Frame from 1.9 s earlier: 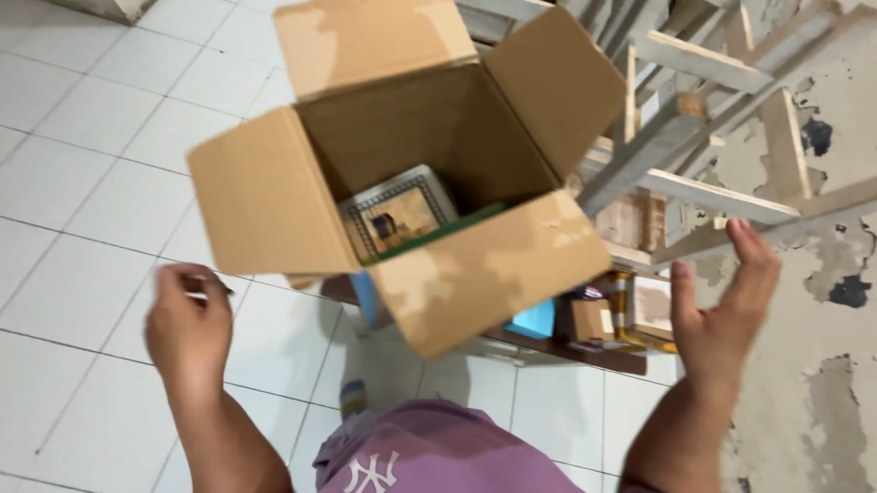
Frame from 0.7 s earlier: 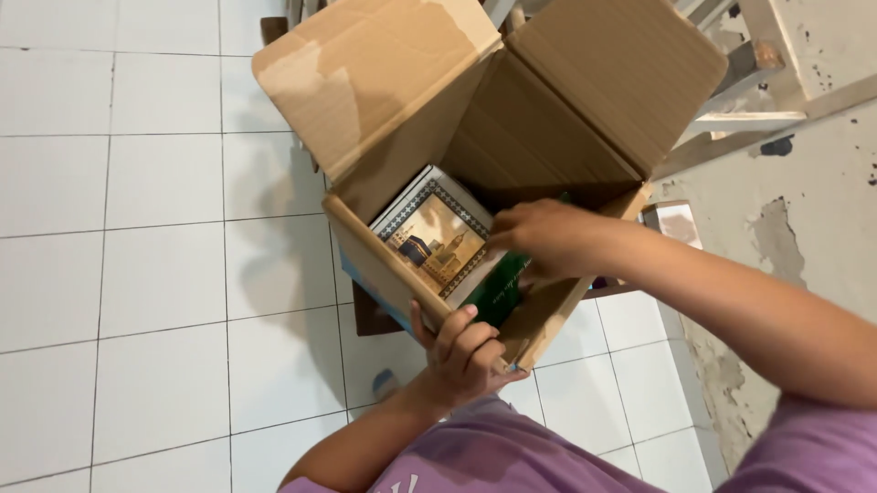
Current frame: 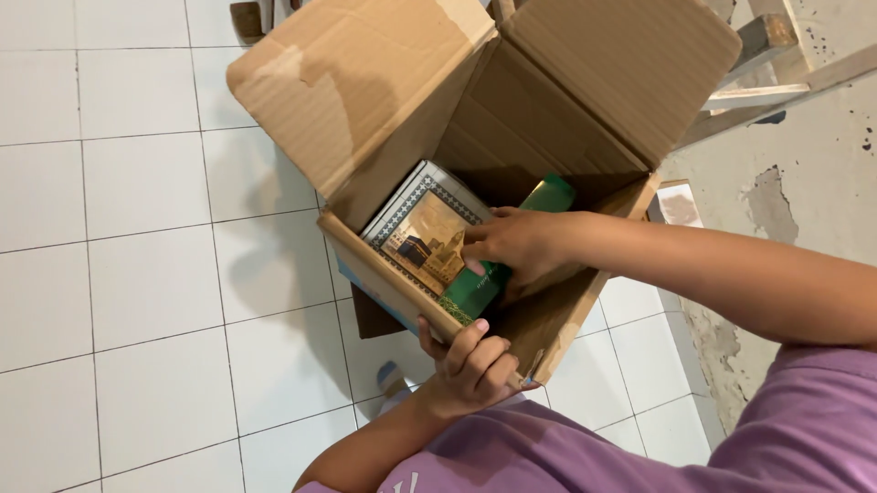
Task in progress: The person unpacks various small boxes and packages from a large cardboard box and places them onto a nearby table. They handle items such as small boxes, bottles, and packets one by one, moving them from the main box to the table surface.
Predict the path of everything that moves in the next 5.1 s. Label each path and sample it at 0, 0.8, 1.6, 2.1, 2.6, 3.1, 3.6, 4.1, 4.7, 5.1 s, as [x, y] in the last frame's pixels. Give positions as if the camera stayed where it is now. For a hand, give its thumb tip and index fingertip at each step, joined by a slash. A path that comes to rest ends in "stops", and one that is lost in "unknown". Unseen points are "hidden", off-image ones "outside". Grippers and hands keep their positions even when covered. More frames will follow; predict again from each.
large cardboard box with blue printed side: [482, 212] [462, 158] [507, 163] [523, 188] [571, 160] stops
green box with gold ornaments: [504, 253] [509, 154] [530, 145] [719, 10] outside [719, 220] [653, 235] [656, 169] [615, 106] [657, 143]
left hand: [539, 380]/[505, 362] [509, 289]/[481, 290] [505, 264]/[484, 257] [518, 275]/[487, 258] [739, 350]/[772, 315] [638, 258]/[621, 232] [591, 271]/[575, 232] [567, 270]/[552, 248] [471, 333]/[457, 315] [432, 314]/[418, 302]
right hand: [513, 288]/[483, 270] [554, 167]/[497, 125] [553, 163]/[519, 113] [807, 23]/outside outside [745, 253]/[720, 216] [638, 282]/[638, 247] [662, 204]/[663, 195] [630, 84]/[622, 88] [664, 115]/[662, 111]

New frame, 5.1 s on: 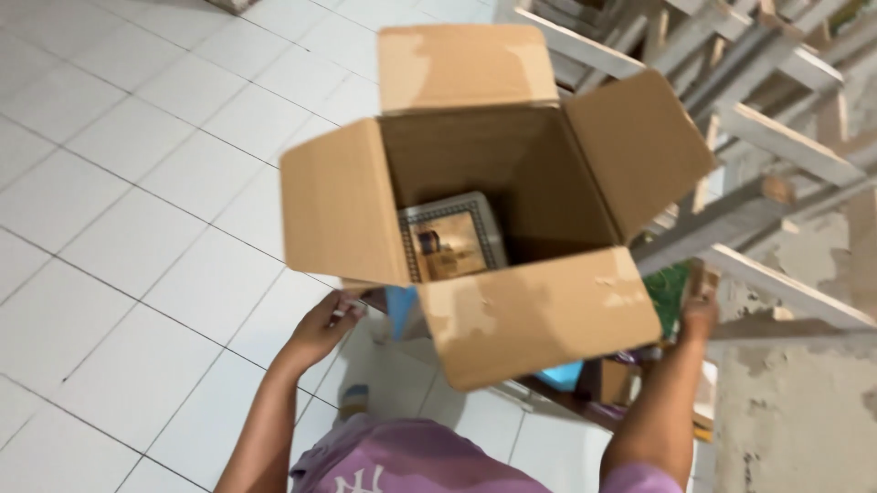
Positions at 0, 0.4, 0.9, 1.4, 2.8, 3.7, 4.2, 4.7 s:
green box with gold ornaments: [666, 294] hidden hidden hidden [631, 294] stops
white square box with patterned border and picture: [449, 242] [449, 242] [476, 249] [491, 261] [743, 367] [687, 270] [721, 297] [565, 260]
left hand: [355, 312]/[356, 300] [328, 286]/[328, 268] [303, 275]/[308, 269] [296, 270]/[302, 265] [395, 350]/[405, 329] [370, 390]/[364, 382] [308, 399]/[309, 386] [176, 264]/[184, 216]
right hand: [697, 280]/[698, 275] [708, 292]/[726, 269] [486, 239]/[505, 237] [495, 244]/[510, 247] [832, 442]/[815, 430] [708, 266]/[696, 278] [730, 330]/[722, 323] unknown

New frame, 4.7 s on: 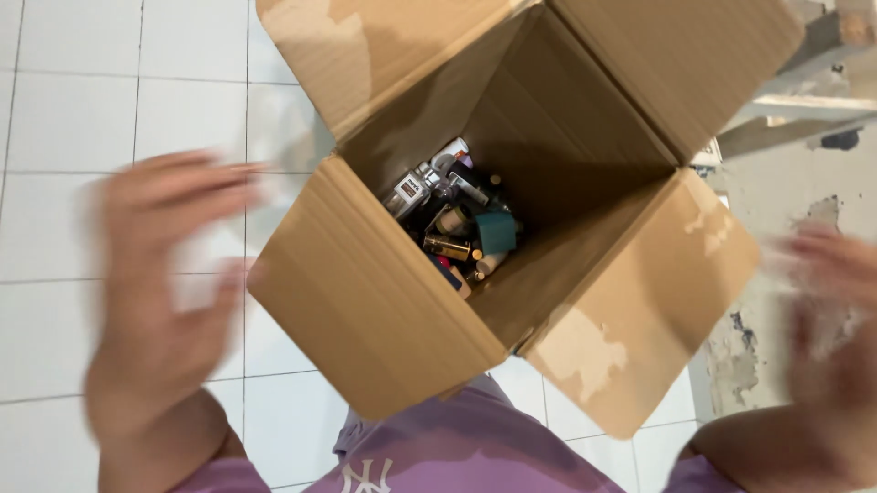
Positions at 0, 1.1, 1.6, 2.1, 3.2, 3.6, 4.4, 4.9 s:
large cardboard box with blue printed side: [510, 185] [493, 62] [436, 91] [459, 228] hidden hidden hidden hidden
left hand: [262, 265]/[247, 201] [390, 134]/[389, 132] [379, 137]/[394, 97] [407, 427]/[449, 436] outside outside outside outside

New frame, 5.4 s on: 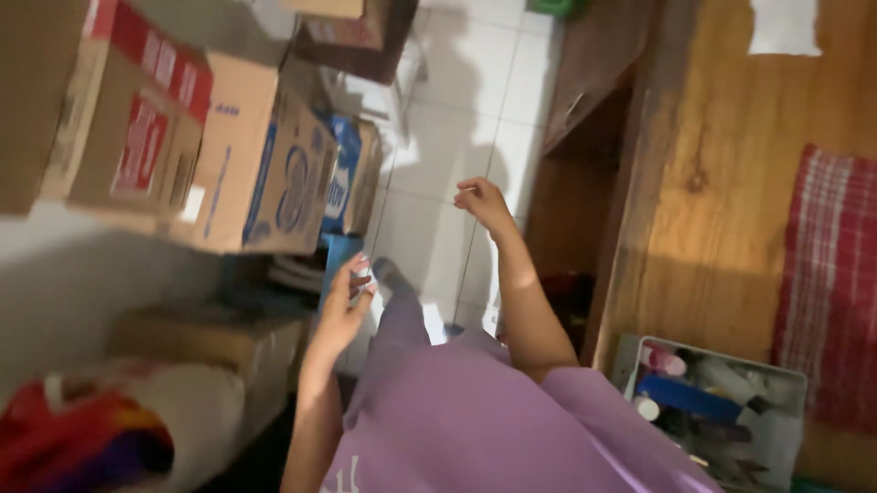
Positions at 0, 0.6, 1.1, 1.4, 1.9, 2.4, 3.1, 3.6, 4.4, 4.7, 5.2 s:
small cardboard box holding packets: [343, 19] [343, 19] [330, 233] [325, 272] [333, 279] outside outside outside outside outside outside
left hand: [371, 294]/[361, 260] [353, 309]/[342, 284] [356, 434]/[337, 413] outside outside outside outside outside outside outside outside
right hand: [464, 194]/[459, 188] [417, 186]/[423, 193] [369, 244]/[387, 234] [384, 280]/[388, 285] [328, 323]/[339, 312] outside outside outside outside outside outside

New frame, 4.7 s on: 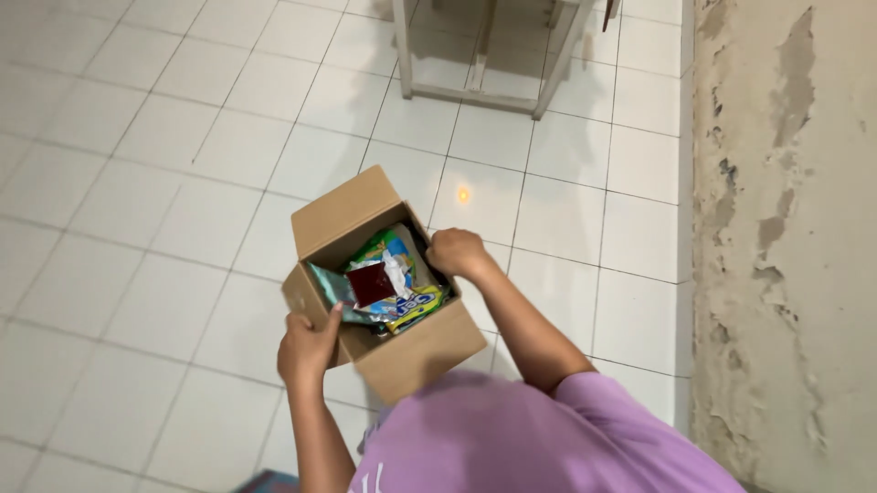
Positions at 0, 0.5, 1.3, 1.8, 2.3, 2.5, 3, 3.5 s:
small cardboard box holding packets: [378, 283] [362, 106] [325, 87] [323, 85] [293, 103] [267, 99] [214, 53] outside
left hand: [342, 310]/[307, 332] [328, 121]/[307, 120] [292, 98]/[282, 105] [290, 97]/[278, 103] [253, 119]/[244, 125] [229, 120]/[218, 125] [170, 67]/[159, 70] outside
right hand: [434, 251]/[441, 257] [413, 91]/[421, 104] outside outside outside outside outside outside

